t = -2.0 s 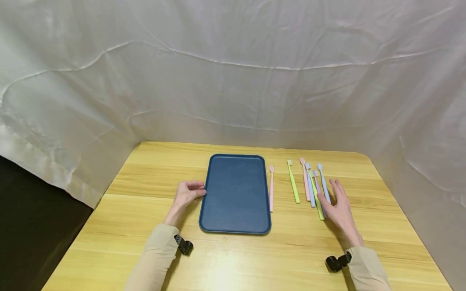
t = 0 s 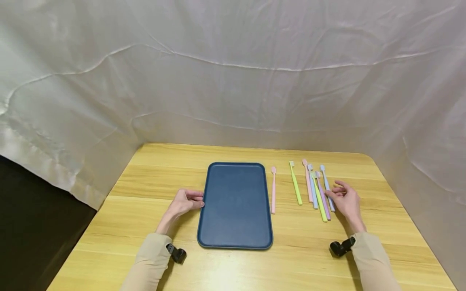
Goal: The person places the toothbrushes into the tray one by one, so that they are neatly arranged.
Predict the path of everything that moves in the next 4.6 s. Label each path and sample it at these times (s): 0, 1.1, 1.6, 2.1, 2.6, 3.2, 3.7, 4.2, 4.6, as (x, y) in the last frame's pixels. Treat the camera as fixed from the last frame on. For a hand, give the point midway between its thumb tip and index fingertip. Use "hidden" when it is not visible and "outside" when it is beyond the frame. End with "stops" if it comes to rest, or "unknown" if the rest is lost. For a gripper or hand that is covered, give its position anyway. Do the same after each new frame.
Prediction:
light blue toothbrush: (328, 187) (328, 188) (328, 187) (324, 183) (312, 181) (289, 184) (265, 188) (246, 192) (235, 195)
right hand: (332, 186) (332, 188) (332, 189) (326, 187) (314, 185) (289, 188) (263, 190) (244, 194) (234, 200)

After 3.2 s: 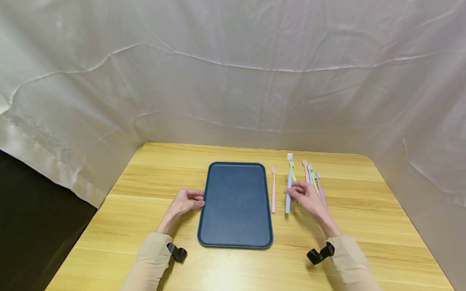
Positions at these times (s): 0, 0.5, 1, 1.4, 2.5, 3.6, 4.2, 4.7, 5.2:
light blue toothbrush: (289, 184) (266, 188) (247, 191) (236, 195) (221, 197) (215, 199) (214, 197) stops
right hand: (289, 188) (264, 190) (244, 193) (235, 199) (220, 200) (216, 200) (214, 199) stops

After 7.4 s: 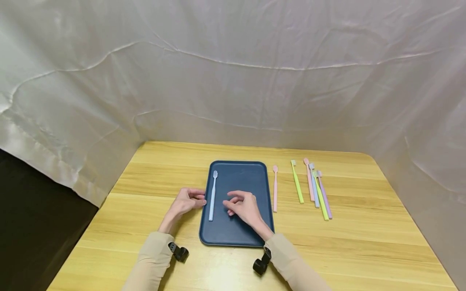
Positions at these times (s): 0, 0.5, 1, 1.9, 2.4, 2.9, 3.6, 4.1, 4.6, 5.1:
right hand: (227, 198) (242, 196) (276, 191) (323, 192) (326, 194) (328, 194) (328, 197) stops

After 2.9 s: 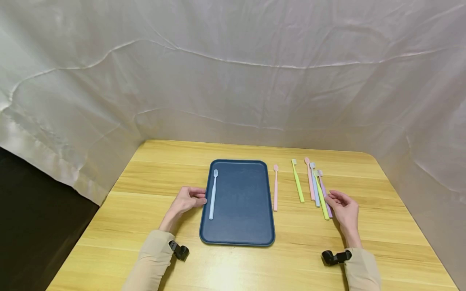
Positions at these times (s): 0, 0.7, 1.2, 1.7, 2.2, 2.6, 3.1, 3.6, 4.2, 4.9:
purple toothbrush: (325, 193) (326, 194) (327, 195) (328, 196) (327, 196) (328, 196) (332, 195) (328, 193) (314, 192) (293, 192)
right hand: (329, 194) (329, 196) (329, 196) (329, 197) (329, 198) (330, 198) (330, 195) (323, 195) (308, 196) (290, 195)

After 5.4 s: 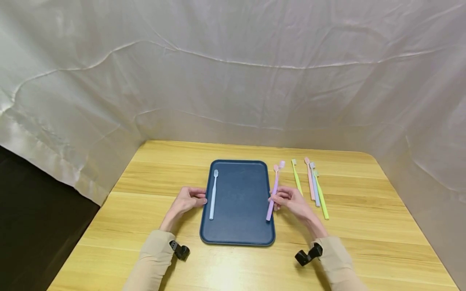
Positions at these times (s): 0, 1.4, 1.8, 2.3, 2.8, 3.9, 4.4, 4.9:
purple toothbrush: (275, 192) (239, 191) (233, 191) (229, 192) (226, 193) (222, 195) stops
right hand: (273, 196) (238, 196) (233, 195) (229, 196) (226, 196) (223, 194) stops

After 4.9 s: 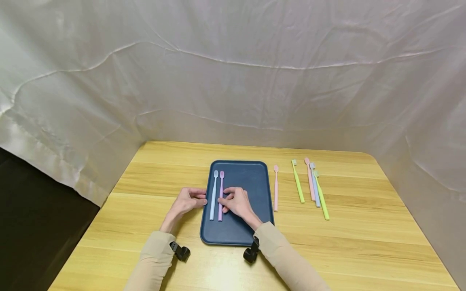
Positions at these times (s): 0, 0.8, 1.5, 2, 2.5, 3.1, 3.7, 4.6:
right hand: (222, 195) (221, 196) (221, 195) (232, 196) (278, 197) (323, 193) stops

